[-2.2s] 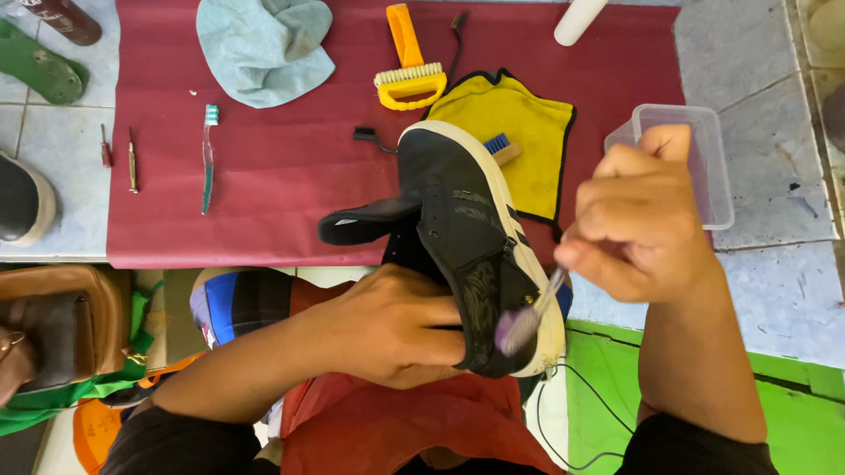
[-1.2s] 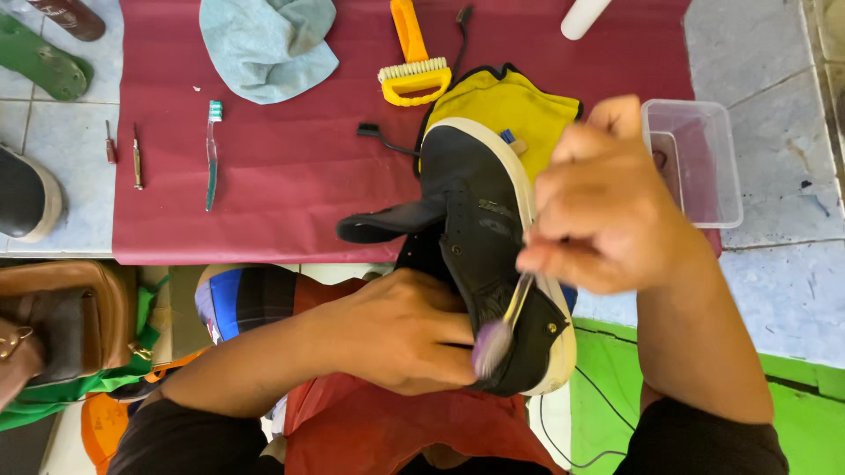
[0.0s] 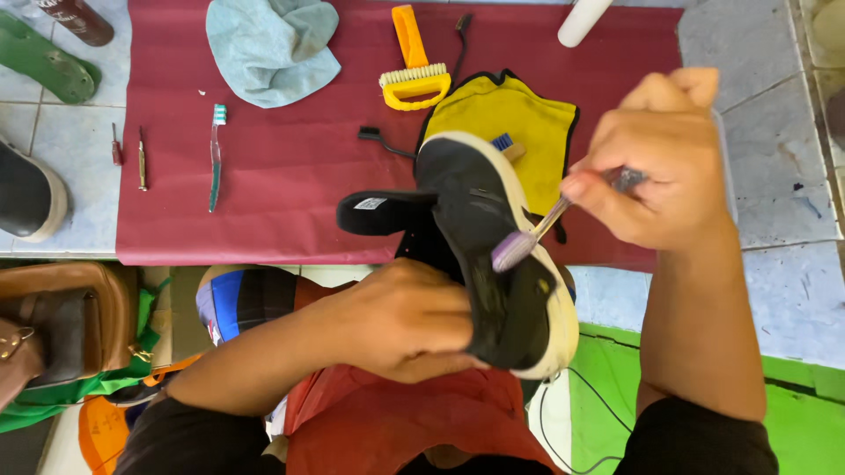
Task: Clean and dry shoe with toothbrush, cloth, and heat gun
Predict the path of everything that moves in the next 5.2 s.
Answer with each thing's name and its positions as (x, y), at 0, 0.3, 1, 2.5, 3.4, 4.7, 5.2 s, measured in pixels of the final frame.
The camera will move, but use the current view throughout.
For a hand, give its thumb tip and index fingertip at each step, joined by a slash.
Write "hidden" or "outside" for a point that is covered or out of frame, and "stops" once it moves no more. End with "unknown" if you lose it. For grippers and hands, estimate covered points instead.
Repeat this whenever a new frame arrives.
black sneaker with white sole: (491, 251) (429, 154) (437, 141) (456, 134) (443, 157) (370, 184) (370, 201)
purple toothbrush: (554, 214) (640, 173) (465, 210) (505, 225) (591, 90) (489, 220) (504, 223)
left hand: (484, 370)/(466, 354) (357, 161)/(418, 140) (314, 235)/(420, 131) (314, 299)/(442, 124) (399, 244)/(473, 172) (440, 249)/(428, 194) (435, 260)/(433, 201)
right hand: (565, 179)/(589, 194) (679, 182)/(637, 180) (481, 226)/(487, 236) (521, 229)/(515, 238) (564, 143)/(538, 145) (507, 229)/(519, 248) (524, 227)/(532, 255)

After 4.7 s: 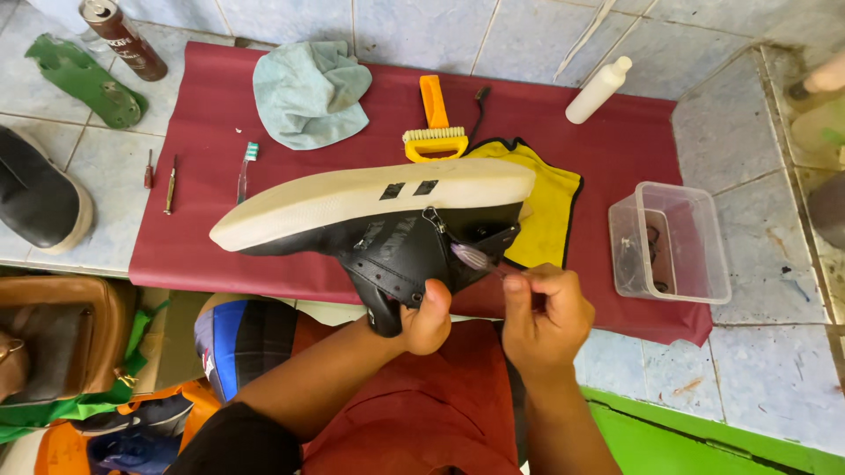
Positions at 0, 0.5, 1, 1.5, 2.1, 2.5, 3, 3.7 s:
black sneaker with white sole: (389, 227) (389, 243) (382, 230) (396, 228) (400, 226) (414, 226) (423, 224) (386, 208)
purple toothbrush: (502, 270) (516, 274) (519, 280) (514, 294) (530, 285) (506, 283) (551, 275) (578, 273)
left hand: (450, 294)/(443, 241) (445, 304)/(448, 248) (440, 303)/(452, 259) (439, 312)/(459, 257) (432, 298)/(476, 245) (436, 287)/(478, 236) (437, 287)/(493, 232) (418, 268)/(470, 237)
right hand: (519, 280)/(529, 299) (535, 280)/(541, 306) (535, 282)/(550, 305) (521, 294)/(537, 316) (543, 284)/(558, 309) (516, 289)/(535, 308) (558, 276)/(575, 301) (599, 284)/(584, 297)

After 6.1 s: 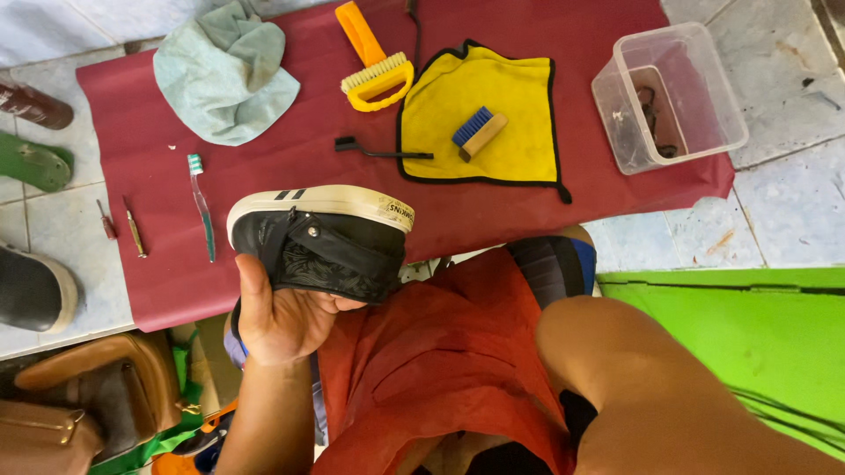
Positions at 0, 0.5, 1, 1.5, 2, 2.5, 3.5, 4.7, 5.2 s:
black sneaker with white sole: (321, 241) (314, 241) (305, 234) (276, 218) (285, 217) (274, 208) (298, 200) (321, 188) (347, 185)
purple toothbrush: hidden hidden hidden (411, 238) (446, 211) (450, 197) (426, 204) (482, 188) (484, 194)
left hand: (242, 277)/(327, 240) (239, 275)/(321, 230) (235, 275)/(317, 228) (277, 265)/(365, 214) (299, 265)/(387, 212) (289, 257)/(377, 197) (297, 240)/(409, 204) (288, 236)/(357, 174) (276, 233)/(356, 183)

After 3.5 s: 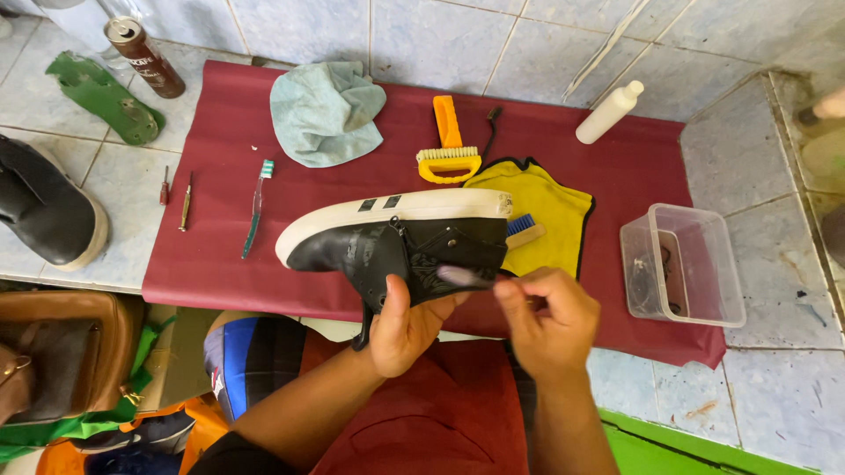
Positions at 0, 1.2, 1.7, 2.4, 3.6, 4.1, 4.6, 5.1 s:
black sneaker with white sole: (396, 243) (416, 240) (436, 245) (431, 237) (228, 274) (84, 362) (31, 370) (128, 315)
purple toothbrush: (494, 284) (544, 288) (544, 293) (547, 297) (332, 275) (222, 186) (202, 191) (205, 201)
left hand: (382, 275)/(484, 279) (370, 268)/(452, 240) (360, 261)/(445, 246) (353, 250)/(432, 235) (264, 299)/(316, 260) (99, 399)/(173, 321) (37, 414)/(96, 329) (105, 361)/(161, 288)
right hand: (506, 288)/(522, 306) (557, 288)/(563, 305) (553, 291)/(560, 306) (551, 298)/(558, 311) (362, 272)/(377, 286) (261, 204)/(261, 205) (217, 206)/(219, 207) (288, 232)/(289, 234)

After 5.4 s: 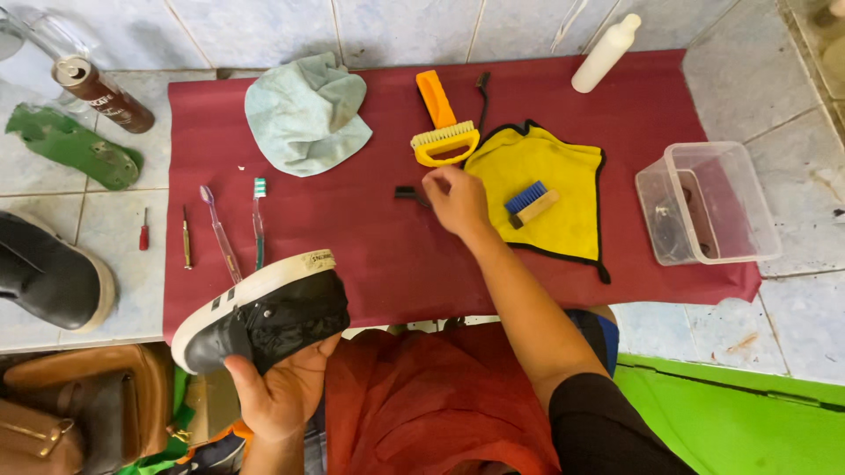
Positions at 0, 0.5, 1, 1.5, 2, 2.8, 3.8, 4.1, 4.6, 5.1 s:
black sneaker with white sole: (261, 315) (310, 319) (258, 315) (256, 263) (308, 264) (377, 283) (402, 253) (422, 247) (466, 221) (457, 227)
light blue cloth: (306, 113) (306, 113) (306, 121) (498, 114) (523, 254) (459, 274) (453, 306) (483, 321) (494, 319) (510, 308)
left hand: (231, 366)/(272, 297) (288, 355)/(347, 307) (246, 349)/(303, 298) (254, 306)/(312, 242) (365, 279)/(412, 238) (430, 301)/(467, 271) (388, 303)/(483, 290) (339, 289)/(448, 245) (370, 271)/(467, 248) (374, 277)/(466, 251)
right hand: (425, 184)/(426, 187) (323, 120)/(325, 73) (298, 116)/(324, 120) (585, 136)/(586, 17) (538, 264)/(558, 240) (472, 299)/(474, 308) (495, 268)/(493, 271) (555, 275)/(553, 264) (525, 273)/(516, 270) (551, 260)/(547, 248)

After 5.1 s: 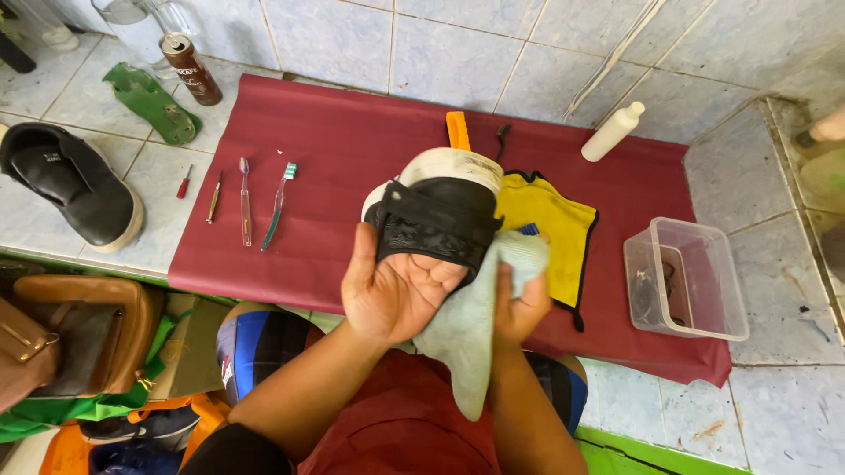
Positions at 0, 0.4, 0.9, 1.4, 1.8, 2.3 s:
black sneaker with white sole: (436, 211) (419, 212) (383, 242) (292, 264) (276, 256) (327, 255)
light blue cloth: (475, 317) (481, 302) (454, 315) (443, 177) (353, 128) (353, 128)
left hand: (358, 240)/(438, 230) (390, 247)/(473, 245) (447, 296)/(464, 263) (334, 330)/(335, 306) (315, 322)/(315, 307) (370, 328)/(357, 311)
right hand: (512, 264)/(512, 255) (506, 257)/(505, 258) (462, 279)/(476, 293) (459, 109)/(467, 119) (321, 186)/(328, 160) (354, 247)/(357, 211)

